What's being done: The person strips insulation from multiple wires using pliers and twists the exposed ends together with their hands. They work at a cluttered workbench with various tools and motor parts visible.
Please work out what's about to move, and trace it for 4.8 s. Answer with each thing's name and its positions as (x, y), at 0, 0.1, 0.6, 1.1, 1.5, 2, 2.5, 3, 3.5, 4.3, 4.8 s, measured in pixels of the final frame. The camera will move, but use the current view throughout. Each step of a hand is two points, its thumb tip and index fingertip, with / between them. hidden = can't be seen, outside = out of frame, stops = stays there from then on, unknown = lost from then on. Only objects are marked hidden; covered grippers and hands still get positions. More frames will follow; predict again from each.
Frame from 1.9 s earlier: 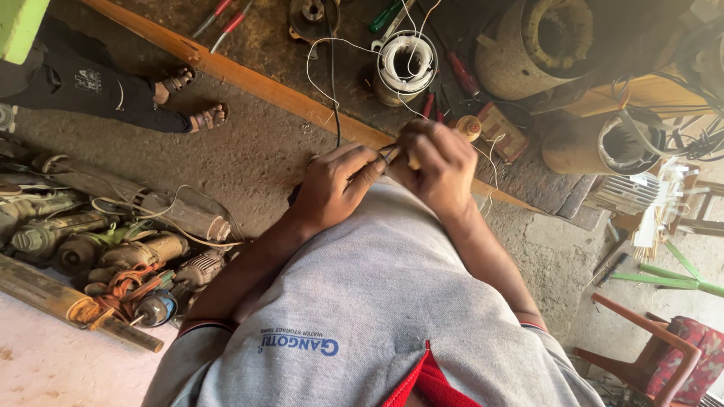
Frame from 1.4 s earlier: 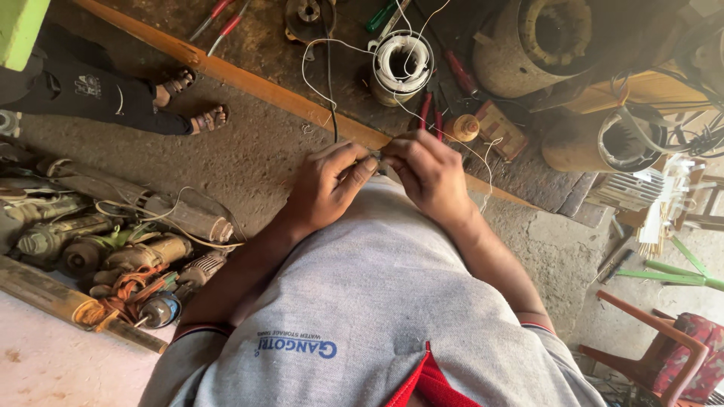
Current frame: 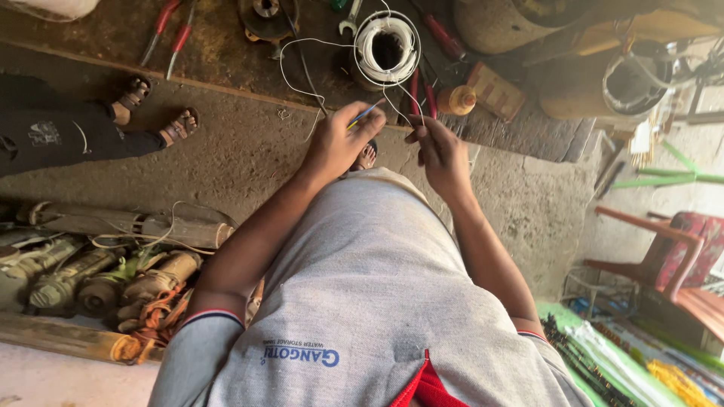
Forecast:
black cable with blue and yellow cores: (358, 120) (366, 107) (361, 89) (363, 86) (363, 86) (360, 100) (359, 117) (366, 101) (369, 102) (314, 95) (313, 96)
pair of white stator lead wires: (403, 104) (397, 99) (377, 76) (380, 78) (380, 75) (384, 90) stops
loose length of thin white wire: (474, 156) (470, 156) hidden hidden hidden (447, 161) hidden hidden hidden hidden hidden
left hand: (381, 119)/(378, 114) (389, 110)/(387, 104) (390, 96)/(383, 97) (394, 94)/(387, 96) (394, 92)/(385, 96) (381, 87)/(375, 100) (379, 114)/(376, 115) (389, 102)/(389, 107) (391, 104)/(389, 109) (377, 105)/(374, 111) (380, 110)/(374, 110)
right hand: (422, 128)/(415, 117) (409, 130)/(402, 119) (397, 127)/(396, 114) (395, 127)/(389, 129) (391, 126)/(382, 125) (392, 126)/(385, 129) (398, 122)/(388, 126) (393, 123)/(381, 125) stops

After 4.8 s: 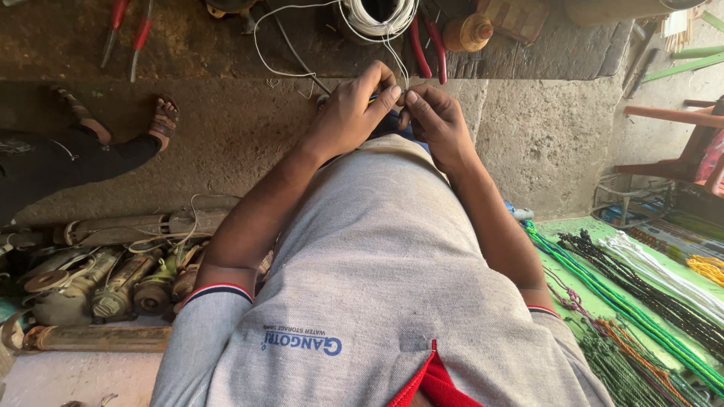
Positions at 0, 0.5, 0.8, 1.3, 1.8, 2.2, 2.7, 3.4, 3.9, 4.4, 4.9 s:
black cable with blue and yellow cores: (324, 87) (378, 95) stops
loose length of thin white wire: hidden hidden hidden hidden (488, 18) (487, 27) (444, 121) (460, 30) (484, 100) (458, 31) (473, 75)
right hand: (412, 96)/(400, 101) (410, 97)/(400, 103) (415, 97)/(401, 105) (407, 103)/(406, 90) (411, 80)/(407, 85) (468, 57)/(448, 103) (414, 90)/(414, 79) (418, 85)/(409, 72) (413, 90)/(406, 82) (410, 91)/(409, 84) (407, 96)/(405, 87)

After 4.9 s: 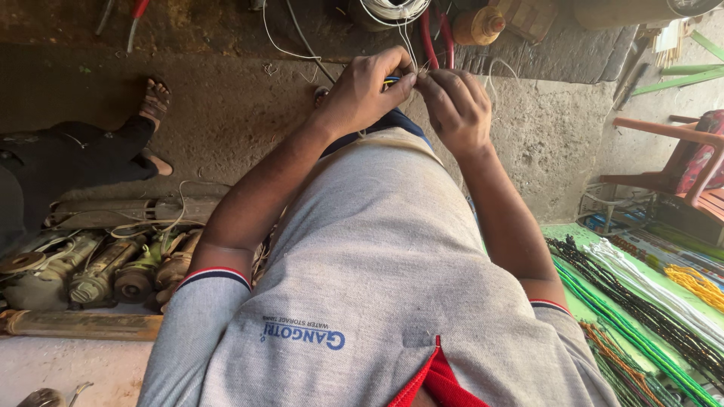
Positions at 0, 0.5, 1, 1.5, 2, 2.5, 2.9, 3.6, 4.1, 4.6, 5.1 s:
black cable with blue and yellow cores: (390, 80) (389, 78) (390, 79) (390, 80) (392, 87) (397, 89) (396, 87) (404, 90) (397, 86) (393, 89) (396, 82)
pair of white stator lead wires: (406, 41) (410, 39) (408, 39) (408, 39) (411, 48) (413, 51) (413, 48) (419, 53) (412, 50) (409, 51) (412, 44)
loose length of thin white wire: (493, 68) (478, 46) (461, 62) (450, 125) (503, 101) hidden hidden (530, 98) (494, 111) (463, 121) (444, 75)
right hand: (422, 85)/(423, 76) (419, 89)/(424, 85) (431, 88)/(433, 72) (432, 68)/(421, 89) (422, 93)/(426, 82) (437, 92)/(431, 91) (430, 89)/(433, 87) (437, 94)/(437, 80) (442, 90)/(442, 81) (433, 77)/(428, 101) (423, 93)/(427, 80)

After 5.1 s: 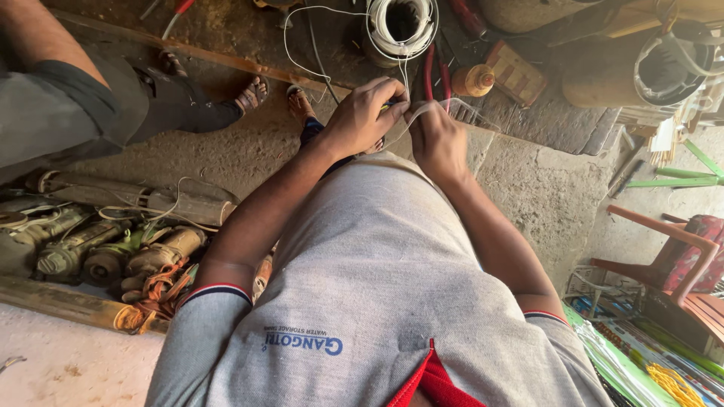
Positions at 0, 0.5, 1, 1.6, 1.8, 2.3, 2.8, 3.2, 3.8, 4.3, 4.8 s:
pair of white stator lead wires: (404, 75) (403, 74) (401, 74) (398, 71) (402, 74) (407, 80) (409, 84) stops
loose length of thin white wire: (430, 107) (463, 110) (459, 126) (437, 61) (426, 117) (464, 143) (459, 100) (471, 70) (462, 139) (455, 149) (448, 158)
right hand: (410, 120)/(415, 109) (412, 117)/(416, 113) (407, 126)/(417, 114) (407, 118)/(414, 107) (417, 101)/(410, 115) (415, 115)/(421, 104) (419, 122)/(422, 118) (428, 123)/(432, 113) (422, 138)/(426, 133) (419, 117)/(415, 121) (417, 122)/(421, 116)

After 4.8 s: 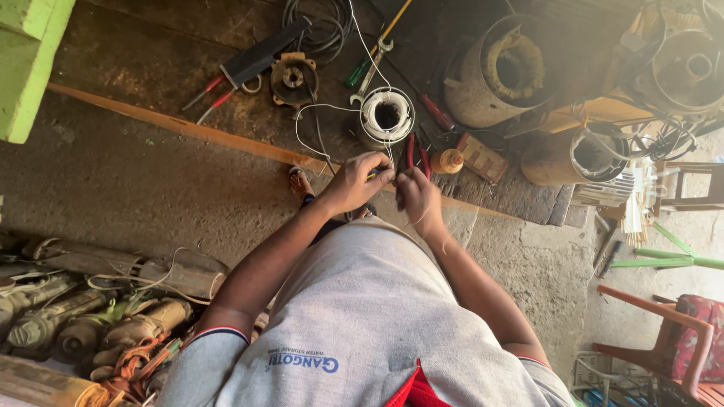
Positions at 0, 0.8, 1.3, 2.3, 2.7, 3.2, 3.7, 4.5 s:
loose length of thin white wire: (427, 211) (429, 177) (431, 156) (458, 186) (444, 183) (427, 179) (438, 152) (417, 204)
right hand: (398, 181)/(401, 176) (404, 171)/(401, 172) (402, 171)/(397, 181) (399, 174)/(396, 189) (397, 173)/(395, 178) (403, 165)/(396, 178) (395, 176)/(399, 171) (394, 186)/(397, 177)

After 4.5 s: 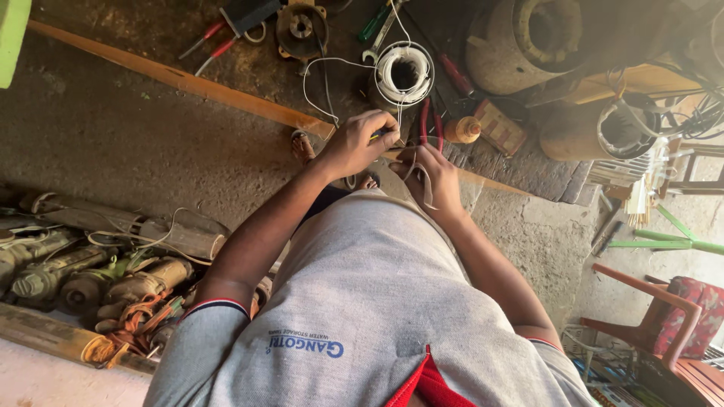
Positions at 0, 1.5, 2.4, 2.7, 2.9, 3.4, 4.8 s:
black cable with blue and yellow cores: (377, 137) (338, 137) (338, 137) (353, 182) (355, 183) (354, 186) (340, 146)
loose length of thin white wire: (425, 179) (424, 161) (413, 161) (442, 142) (439, 118) (412, 139) hidden
left hand: (400, 133)/(394, 128) (407, 126)/(400, 136) (408, 125)/(395, 129) (405, 131)/(391, 133) (405, 133)/(392, 134) (405, 134)/(394, 136) (289, 126)/(286, 113)
right hand: (402, 158)/(406, 149) (407, 151)/(408, 140) (402, 142)/(398, 143) (398, 168)/(393, 174) (451, 149)/(436, 147) (404, 154)/(406, 145) (398, 129)/(412, 115)

